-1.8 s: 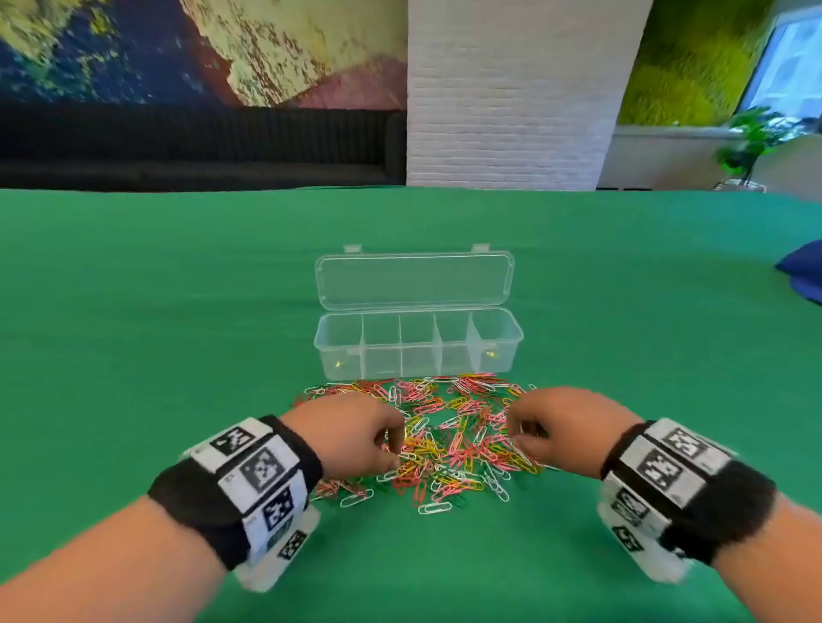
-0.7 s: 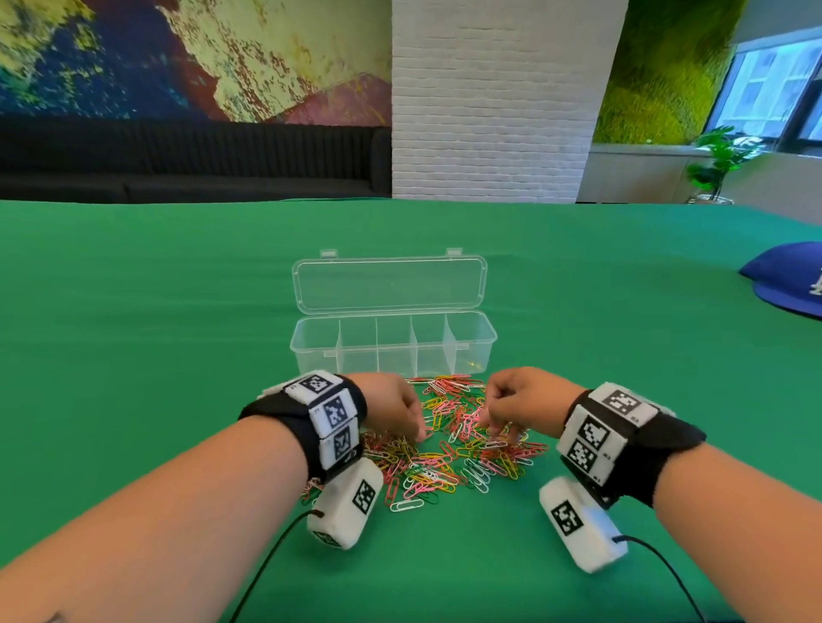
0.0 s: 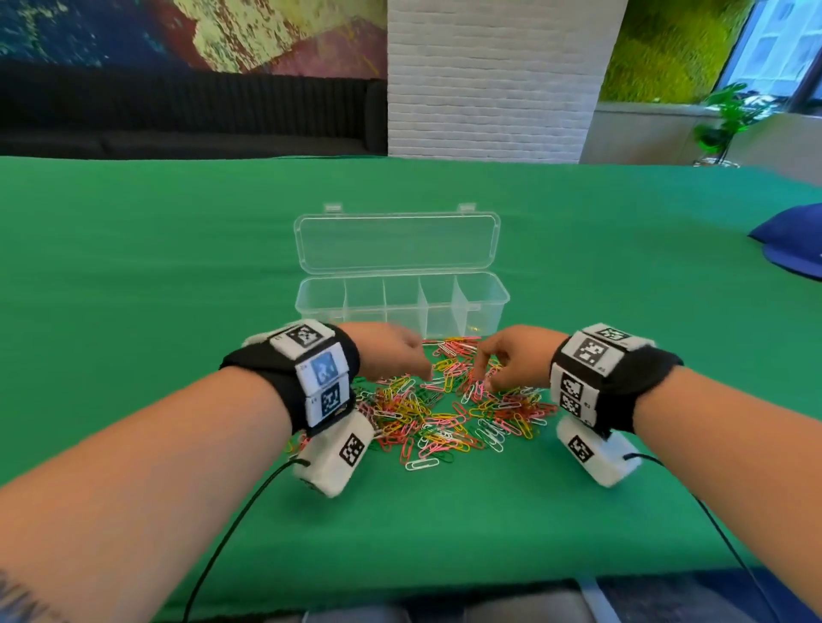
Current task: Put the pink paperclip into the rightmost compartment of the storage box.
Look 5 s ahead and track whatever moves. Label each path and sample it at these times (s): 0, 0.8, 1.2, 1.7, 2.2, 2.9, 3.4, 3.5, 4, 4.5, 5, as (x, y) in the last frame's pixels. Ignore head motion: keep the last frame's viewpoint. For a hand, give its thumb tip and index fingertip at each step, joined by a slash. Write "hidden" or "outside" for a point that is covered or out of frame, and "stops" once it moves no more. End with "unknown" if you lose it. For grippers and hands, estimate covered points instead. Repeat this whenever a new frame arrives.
bunch of pink paperclips: hidden hidden hidden (396, 366) (409, 361) hidden hidden hidden hidden (429, 352) hidden
left hand: (434, 371)/(417, 374) (434, 384)/(433, 387) (433, 352)/(427, 364) (420, 337)/(444, 343) (435, 312)/(442, 355) (464, 365)/(460, 361) (458, 371)/(459, 362) (458, 374)/(456, 367) (457, 372)/(453, 373) (435, 334)/(444, 333) (443, 359)/(445, 364)
right hand: (483, 385)/(473, 379) (484, 374)/(494, 372) (483, 380)/(491, 376) (475, 397)/(480, 383) (476, 387)/(493, 377) (505, 371)/(518, 360) (524, 362)/(505, 363) (522, 354)/(500, 360) (485, 371)/(483, 366) (500, 361)/(506, 357) (496, 371)/(506, 370)

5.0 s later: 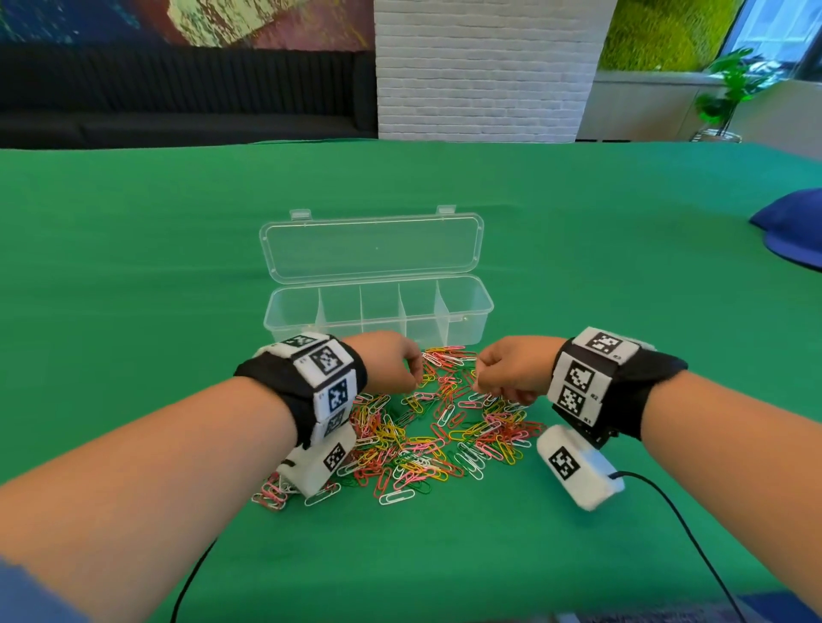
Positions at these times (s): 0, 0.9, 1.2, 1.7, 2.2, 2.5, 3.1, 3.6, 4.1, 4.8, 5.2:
bunch of pink paperclips: hidden hidden (402, 363) (440, 294) (460, 335) stops
bunch of pink paperclips: hidden hidden hidden (489, 282) (459, 323) stops
left hand: (419, 377)/(422, 382) (431, 381)/(420, 377) (417, 359)/(422, 345) (458, 247)/(459, 278) (471, 243)/(468, 268) (458, 319)/(463, 315) (497, 439)/(502, 424) (482, 428)/(480, 418) (478, 429)/(482, 417) (443, 384)/(451, 377) (430, 384)/(432, 387)
right hand: (476, 388)/(486, 389) (468, 371)/(477, 378) (479, 364)/(476, 371) (494, 250)/(475, 263) (485, 244)/(466, 263) (492, 303)/(481, 305) (522, 431)/(528, 415) (525, 422)/(523, 423) (538, 418)/(518, 415) (503, 400)/(507, 404) (496, 428)/(498, 418)

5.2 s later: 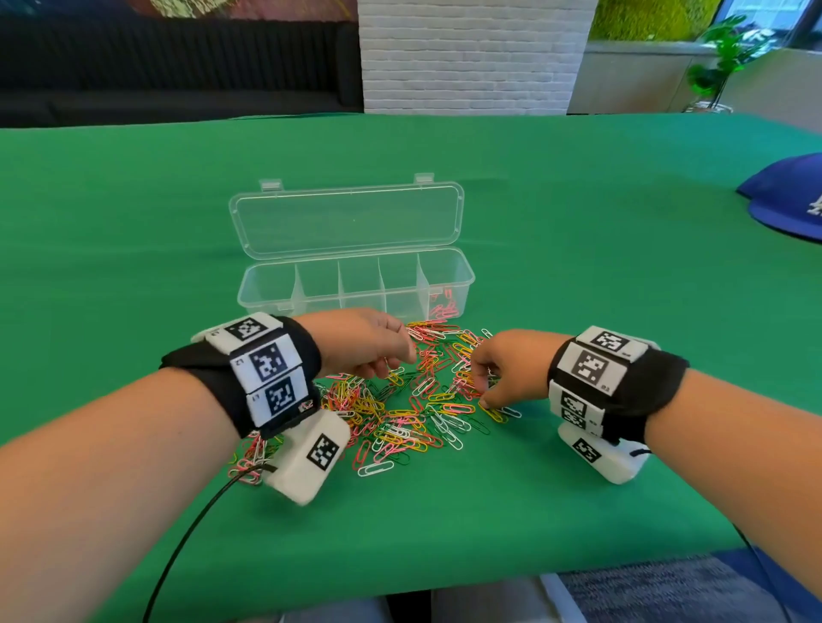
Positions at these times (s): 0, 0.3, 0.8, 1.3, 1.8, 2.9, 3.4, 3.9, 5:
bunch of red paperclips: hidden hidden hidden hidden hidden (324, 368) (320, 362) (325, 339) (382, 312)
bunch of red paperclips: hidden hidden hidden hidden (489, 352) hidden hidden (455, 338) (411, 301)
left hand: (409, 357)/(411, 360) (400, 374)/(400, 376) (439, 389)/(434, 380) (427, 385)/(431, 378) (416, 400)/(426, 393) (338, 367)/(355, 362) (343, 337)/(347, 361) (329, 305)/(355, 324) (398, 210)/(408, 240)
right hand: (477, 400)/(480, 389) (465, 394)/(475, 390) (480, 362)/(493, 365) (479, 347)/(470, 363) (490, 336)/(480, 347) (431, 384)/(432, 382) (437, 373)/(443, 371) (452, 329)/(430, 334) (423, 238)/(403, 245)

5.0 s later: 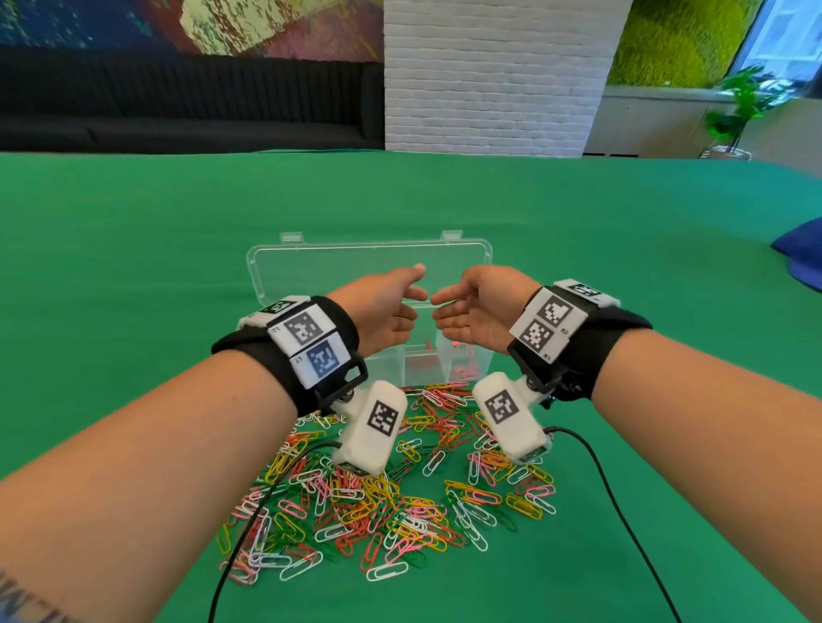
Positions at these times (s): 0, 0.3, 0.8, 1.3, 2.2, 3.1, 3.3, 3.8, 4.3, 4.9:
bunch of red paperclips: (402, 379) (418, 372) stops
bunch of white paperclips: hidden hidden hidden hidden hidden hidden hidden (424, 444) (391, 464) (402, 467)
bunch of white paperclips: hidden hidden hidden hidden (537, 450) (527, 442) (525, 440) (496, 447) (503, 470) hidden
left hand: (424, 269)/(433, 300) (431, 321)/(432, 327) (435, 458)/(421, 449) (443, 462)/(435, 453) (440, 443)/(434, 446) (466, 506)/(474, 496) (468, 512)/(469, 503) (454, 480)/(443, 474) (418, 451)/(442, 444) (436, 441)/(453, 468)
right hand: (449, 299)/(428, 306) (478, 314)/(457, 313) (539, 458)/(544, 462) (527, 509)/(537, 497) (536, 447)/(519, 460) (540, 424)/(537, 445) (528, 426)/(506, 446) (478, 463)/(474, 456) (494, 493)/(489, 488) (484, 432)/(505, 452)

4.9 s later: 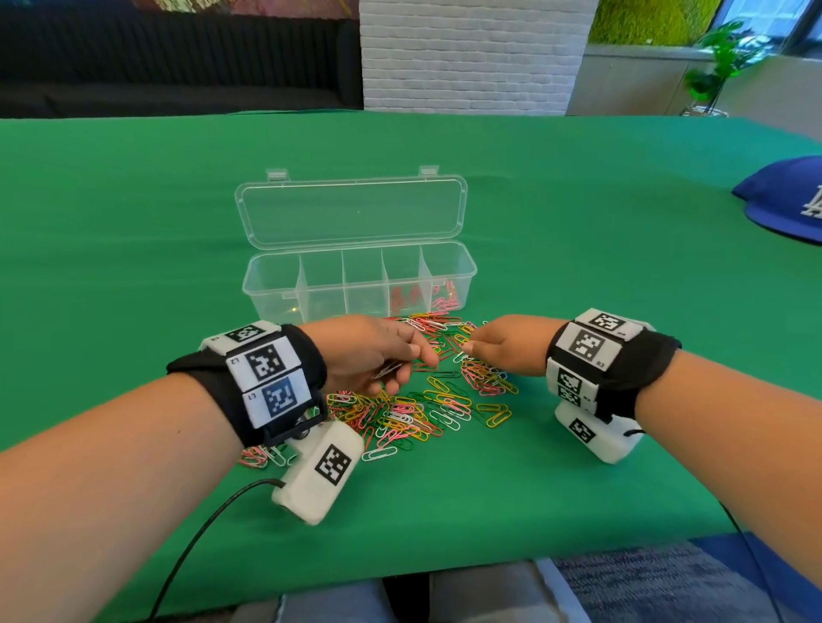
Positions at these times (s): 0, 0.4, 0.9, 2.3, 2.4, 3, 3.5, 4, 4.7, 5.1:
bunch of white paperclips: (388, 369) hidden hidden hidden hidden hidden hidden hidden (397, 348) hidden
bunch of white paperclips: hidden hidden hidden hidden hidden (510, 330) (516, 332) (534, 344) hidden hidden
left hand: (417, 348)/(432, 366) (463, 409)/(466, 405) (460, 422)/(461, 404) (453, 415)/(456, 395) (455, 412)/(456, 395) (456, 411)/(463, 398) (458, 405)/(456, 406) (459, 373)/(454, 376) (418, 332)/(428, 335) (421, 346)/(401, 351)
right hand: (460, 344)/(479, 362) (486, 356)/(488, 365) (510, 361)/(506, 363) (507, 339)/(517, 341) (509, 338)/(520, 341) (514, 329)/(504, 340) (517, 329)/(505, 341) (537, 329)/(519, 337) (512, 319)/(501, 341) (496, 316)/(503, 321)

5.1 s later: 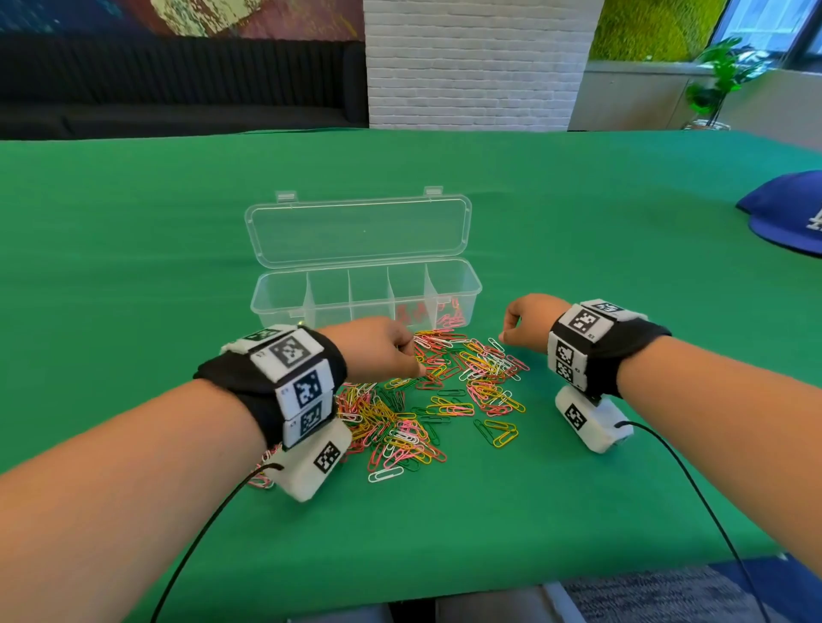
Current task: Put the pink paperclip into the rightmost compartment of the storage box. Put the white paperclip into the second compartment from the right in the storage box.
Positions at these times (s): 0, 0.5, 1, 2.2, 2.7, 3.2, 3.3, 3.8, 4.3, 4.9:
bunch of white paperclips: hidden hidden hidden hidden hidden (415, 329) (404, 316) (355, 278) (371, 301) hidden
bunch of white paperclips: hidden hidden hidden hidden hidden hidden hidden (413, 262) (379, 299) hidden
left hand: (427, 364)/(407, 369) (470, 373)/(464, 370) (463, 367)/(463, 365) (481, 375)/(478, 368) (471, 367)/(461, 365) (421, 320)/(425, 323) (403, 313)/(407, 311) (365, 269)/(369, 276) (371, 251)/(366, 263) (402, 344)/(403, 338)
right hand: (502, 332)/(508, 337) (505, 337)/(506, 342) (504, 338)/(504, 341) (498, 347)/(506, 346) (504, 337)/(516, 340) (501, 323)/(497, 335) (497, 320)/(481, 333) (408, 252)/(396, 257) (378, 231)/(372, 257) (469, 336)/(462, 341)

